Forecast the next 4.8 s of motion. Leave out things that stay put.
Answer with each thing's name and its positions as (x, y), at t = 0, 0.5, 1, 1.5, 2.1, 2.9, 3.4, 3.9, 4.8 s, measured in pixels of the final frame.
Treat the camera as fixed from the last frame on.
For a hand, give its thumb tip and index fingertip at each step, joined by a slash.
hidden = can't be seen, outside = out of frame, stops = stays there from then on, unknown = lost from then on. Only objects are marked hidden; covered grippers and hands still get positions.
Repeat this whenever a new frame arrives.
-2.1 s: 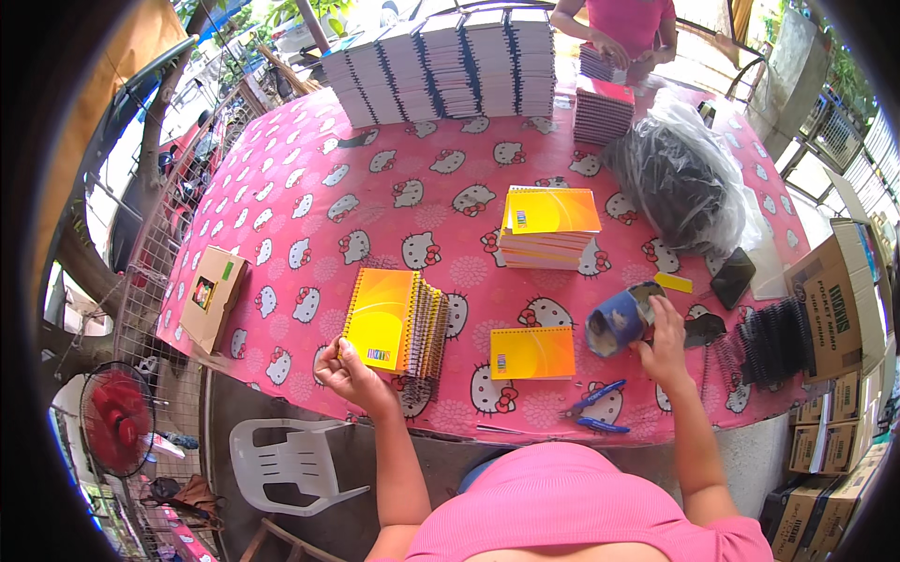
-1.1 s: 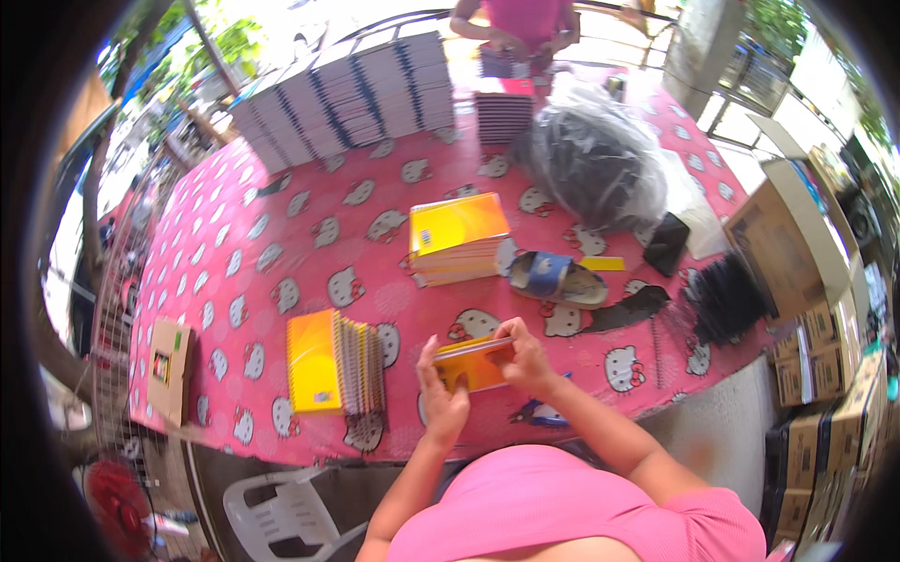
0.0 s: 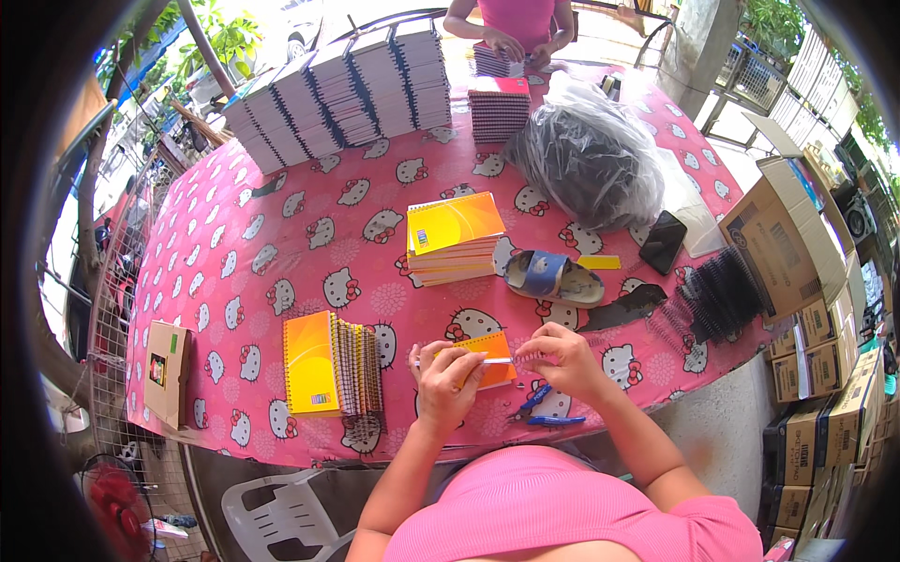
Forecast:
blue slide sandal: (554, 278) (554, 278) (554, 278) (554, 278) (554, 278) (549, 322) (547, 320) (484, 314) (547, 293)
blue-handled pliers: (540, 409) (540, 409) (540, 409) (540, 409) (540, 409) (540, 409) (540, 409) (540, 409) (497, 383)
yellow-orange notebook: (468, 364) (468, 364) (469, 364) (468, 363) (467, 368) (474, 364) (473, 363) (472, 363) (461, 343)
black spiral coil: (534, 358) (538, 358) (547, 345) (530, 361) (525, 362) (530, 366) (490, 353) (485, 359) (475, 336)
left hand: (484, 367)/(481, 358) (491, 367)/(478, 359) (491, 365)/(478, 359) (482, 368)/(479, 356) (482, 371)/(480, 356) (496, 370)/(483, 356) (468, 358)/(453, 337) (444, 356)/(440, 337) (470, 372)/(464, 362)
right hand: (528, 359)/(522, 348) (522, 359)/(515, 350) (526, 349)/(517, 341) (512, 364)/(513, 348) (508, 354)/(516, 346) (546, 338)/(534, 310) (524, 334)/(511, 308) (523, 312)/(515, 290) (507, 398)/(507, 365)

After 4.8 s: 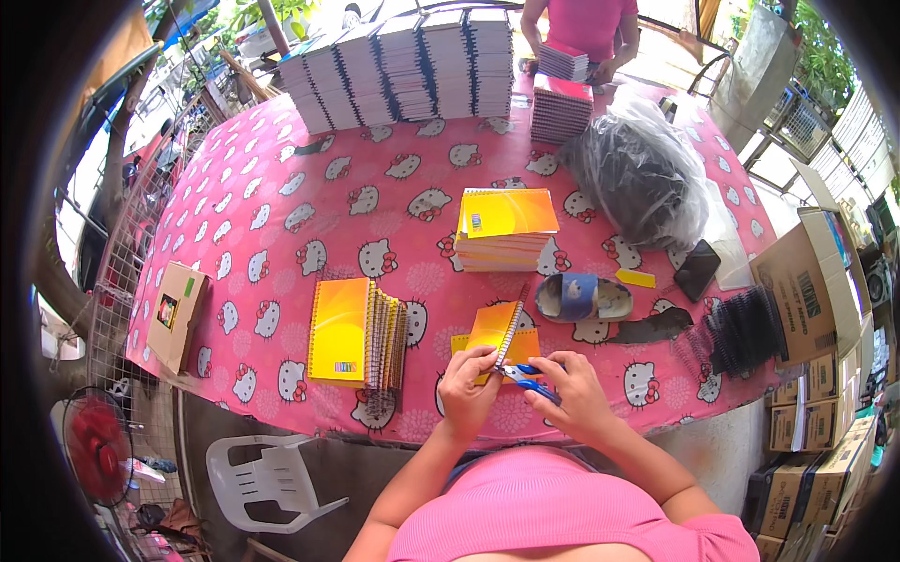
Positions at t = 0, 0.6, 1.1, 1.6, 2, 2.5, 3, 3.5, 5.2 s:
blue-handled pliers: (527, 379) (588, 391) stops
yellow-orange notebook: (495, 334) (501, 369) (338, 334) stops
yellow-orange notebook: (512, 350) (512, 350) (512, 350) (499, 357) (501, 359) (486, 358) stops
black spiral coil: (512, 329) (510, 361) (369, 334) stops
black spiral coil: hidden hidden hidden hidden hidden hidden (566, 360) (556, 364) (543, 365)
left hand: (496, 365)/(493, 354) (505, 374)/(504, 360) (279, 378)/(300, 343) (358, 443)/(306, 406) (476, 365)/(446, 329) (497, 365)/(502, 355) (512, 367)/(508, 356) (514, 368)/(509, 357) (505, 370)/(506, 358)
right hand: (530, 396)/(535, 363) (523, 391)/(522, 339) (362, 300)/(356, 268) (531, 351)/(551, 328) (526, 359)/(542, 347) (629, 344)/(629, 336) (567, 365)/(559, 346) (545, 364)/(538, 354) (539, 350)/(544, 344)

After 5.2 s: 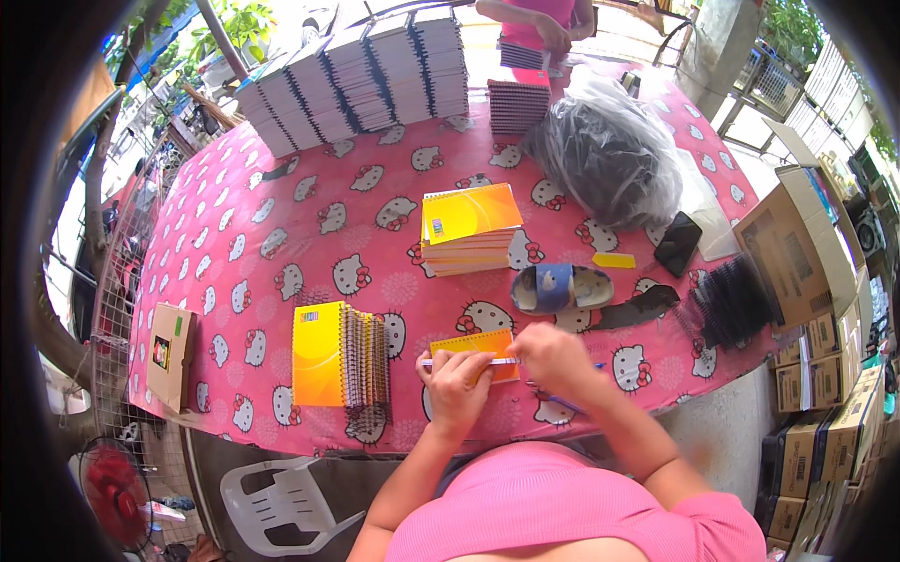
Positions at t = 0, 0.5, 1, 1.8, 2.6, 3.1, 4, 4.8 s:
blue slide sandal: (561, 288) (545, 347) (521, 319) (493, 301) (561, 291) stops
blue-handled pliers: (562, 399) (562, 399) (562, 399) (562, 399) (495, 385) (538, 381) (576, 390) (576, 390)
yellow-orange notebook: (468, 362) (478, 357) (484, 362) (477, 361) (465, 348) (423, 349) (314, 350) (314, 350)
yellow-orange notebook: (477, 348) (477, 348) (477, 348) (477, 348) (477, 348) (477, 348) (466, 369) (468, 356)
black spiral coil: (527, 361) (516, 365) (517, 359) (496, 356) (481, 342) (395, 321) (289, 353) (289, 353)
left hand: (490, 370)/(489, 359) (498, 366)/(486, 350) (467, 357)/(456, 340) (439, 361)/(438, 347) (476, 371)/(469, 371) (367, 374)/(352, 386) (449, 362)/(411, 324) (482, 357)/(484, 350)
right hand: (521, 346)/(526, 340) (538, 357)/(532, 324) (521, 338)/(519, 304) (526, 306)/(525, 280) (512, 401)/(511, 363) (548, 399)/(549, 370) (505, 362)/(496, 339) (539, 352)/(535, 337)

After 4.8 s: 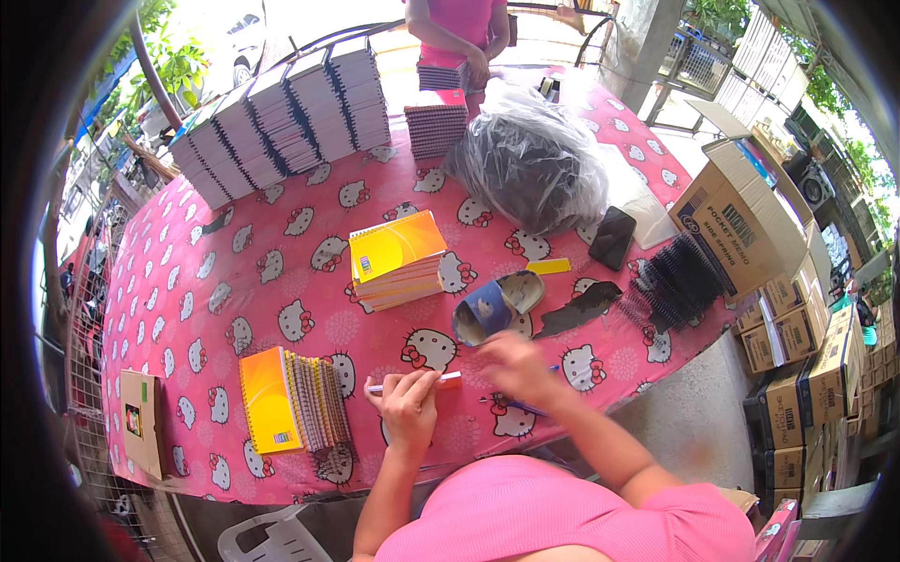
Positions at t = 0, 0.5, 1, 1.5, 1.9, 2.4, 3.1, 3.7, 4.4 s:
blue slide sandal: (498, 306) (498, 306) (498, 306) (498, 306) (498, 306) (498, 306) (524, 345) (492, 357) (431, 354)
black spiral coil: hidden (641, 296) (496, 365) (495, 370) (494, 370) (480, 375) (501, 382) (483, 387) (457, 384)
left hand: (436, 381)/(436, 374) (445, 384)/(443, 378) (453, 383)/(445, 376) (455, 385)/(448, 378) (454, 385)/(447, 376) (451, 388)/(442, 374) (459, 394)/(447, 383) (441, 390)/(424, 358) (405, 387)/(400, 372)
right hand: (492, 368)/(485, 354) (626, 306)/(631, 295) (486, 368)/(476, 357) (487, 372)/(472, 364) (476, 382)/(466, 369) (463, 379)/(465, 367) (505, 357)/(501, 334) (486, 373)/(471, 349) (454, 359)/(441, 336)

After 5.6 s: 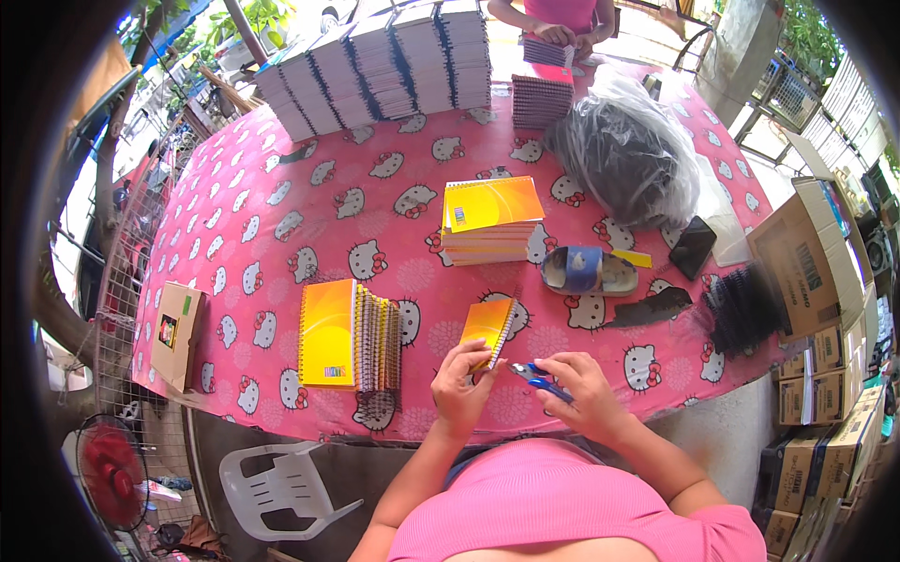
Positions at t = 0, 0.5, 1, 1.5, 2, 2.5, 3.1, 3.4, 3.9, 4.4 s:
blue-handled pliers: (541, 379) (531, 390) (608, 368) stops
yellow-orange notebook: (487, 332) (491, 337) (376, 351) (331, 342) (327, 336) stops
yellow-orange notebook: (494, 202) (494, 202) (494, 202) (494, 202) (494, 202) (458, 256) (518, 336) (549, 314) (530, 323) (531, 327)
stack of unbound yellow notebooks: (491, 226) (491, 226) (491, 226) (491, 226) (508, 229) (460, 271) (530, 337) stops
black spiral coil: (503, 334) (511, 335) (421, 345) (358, 351) (354, 337) stops
left hand: (495, 363)/(488, 353) (492, 363)/(491, 356) (306, 412)/(286, 385) (267, 405)/(294, 368) (422, 247)/(432, 238) (402, 262)/(424, 253) (444, 338)/(443, 320) (475, 350)/(414, 300) (538, 338)/(538, 327) (542, 343)/(540, 330)
right hand: (539, 397)/(541, 360) (543, 386)/(537, 380) (394, 332)/(365, 289) (346, 310)/(329, 283) (582, 181)/(543, 205) (514, 214)/(467, 240) (555, 318)/(569, 290) (581, 315)/(589, 303) (708, 245)/(732, 232) (710, 305)/(733, 290)

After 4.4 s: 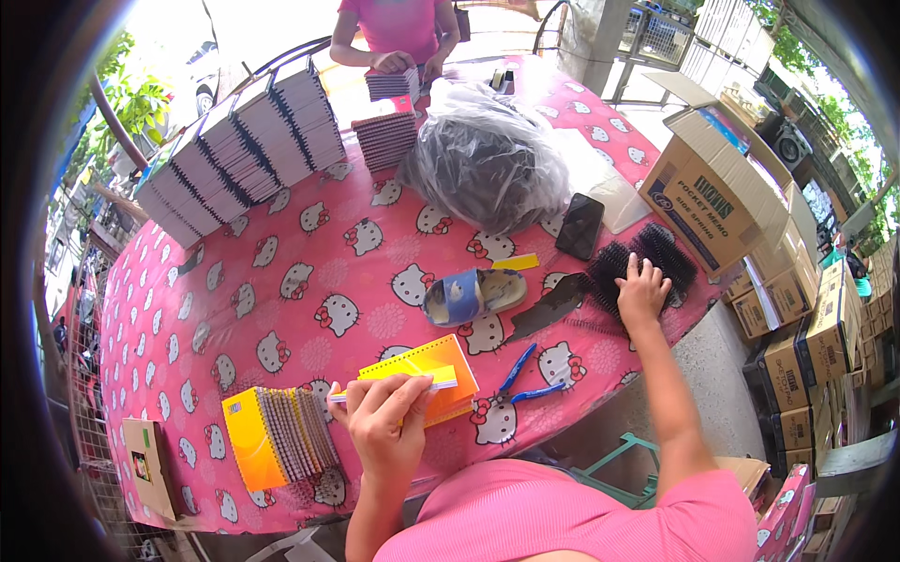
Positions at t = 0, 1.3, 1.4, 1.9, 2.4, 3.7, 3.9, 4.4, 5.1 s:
blue slide sandal: (474, 295) (474, 295) (474, 295) (474, 295) (473, 295) (405, 334) (415, 330) (457, 295) (437, 301)
blue-handled pliers: (523, 379) (523, 379) (523, 379) (523, 379) (523, 379) (523, 379) (523, 379) (523, 379) (487, 420)
yellow-orange notebook: (398, 388) (395, 391) (394, 392) (394, 394) (395, 395) (400, 375) (403, 376) (379, 383) (393, 380)
black spiral coil: hidden (506, 359) (499, 372) (480, 377) (486, 372) hidden hidden (403, 363) (431, 372)
left hand: (429, 391)/(422, 380) (437, 390)/(431, 378) (441, 391)/(434, 380) (440, 392)/(426, 375) (434, 394)/(426, 383) (371, 382)/(348, 366) (369, 387)/(350, 363) (389, 405)/(366, 401) (439, 415)/(428, 407)
right hand: (619, 275)/(639, 251) (493, 367)/(482, 351) (492, 382)/(477, 366) (466, 382)/(459, 359) (492, 297)/(485, 267) (439, 323)/(420, 301) (440, 333)/(410, 310) (493, 335)/(478, 294) (496, 440)/(477, 398)

